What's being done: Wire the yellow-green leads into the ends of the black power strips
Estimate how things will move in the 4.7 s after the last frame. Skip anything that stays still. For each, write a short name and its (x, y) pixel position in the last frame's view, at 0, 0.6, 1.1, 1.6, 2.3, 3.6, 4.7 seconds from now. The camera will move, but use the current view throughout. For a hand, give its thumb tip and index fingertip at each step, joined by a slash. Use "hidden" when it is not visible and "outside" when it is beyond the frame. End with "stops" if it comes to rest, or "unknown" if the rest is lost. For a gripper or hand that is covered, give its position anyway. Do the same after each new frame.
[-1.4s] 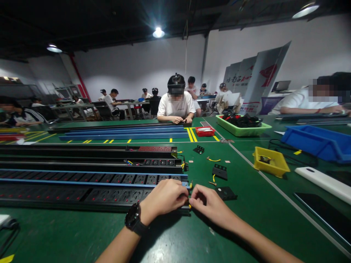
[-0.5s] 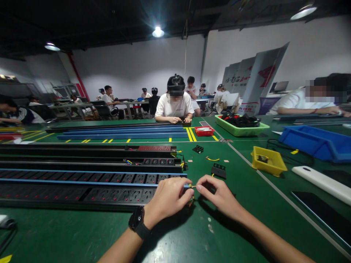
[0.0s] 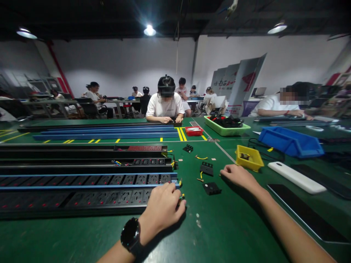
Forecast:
black plastic terminal block: (168, 161) (168, 161) (168, 161) (168, 161) (169, 162) (194, 163) (194, 163)
right hand: (221, 170)/(227, 177) (177, 156)/(179, 155) (186, 156)/(185, 158) (188, 164)/(189, 167) (173, 160)/(174, 162) (220, 171)/(225, 179) (215, 177)/(217, 182)

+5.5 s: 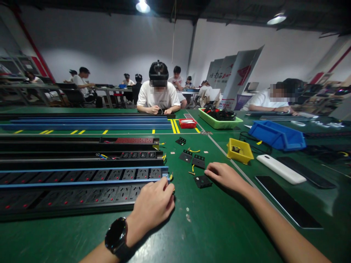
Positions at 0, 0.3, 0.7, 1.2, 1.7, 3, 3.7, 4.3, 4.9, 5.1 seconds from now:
left hand: (169, 195)/(169, 195) (170, 196)/(169, 195) (170, 195)/(170, 196) (170, 195)/(170, 196) (159, 180)/(158, 179) (159, 181)/(158, 182) (160, 180)/(158, 183) (154, 184)/(159, 178) (154, 192)/(149, 193) (155, 192)/(149, 195)

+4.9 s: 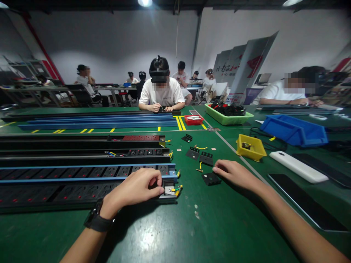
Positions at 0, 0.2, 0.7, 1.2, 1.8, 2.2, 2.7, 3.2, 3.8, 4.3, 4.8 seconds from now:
left hand: (162, 189)/(157, 189) (163, 189)/(157, 191) (163, 190)/(157, 192) (161, 188)/(155, 192) (162, 188)/(154, 193) (162, 188)/(154, 193) (159, 182)/(151, 185) (151, 185)/(141, 186) (158, 187)/(145, 187) (162, 192)/(151, 190) (163, 193)/(151, 190)

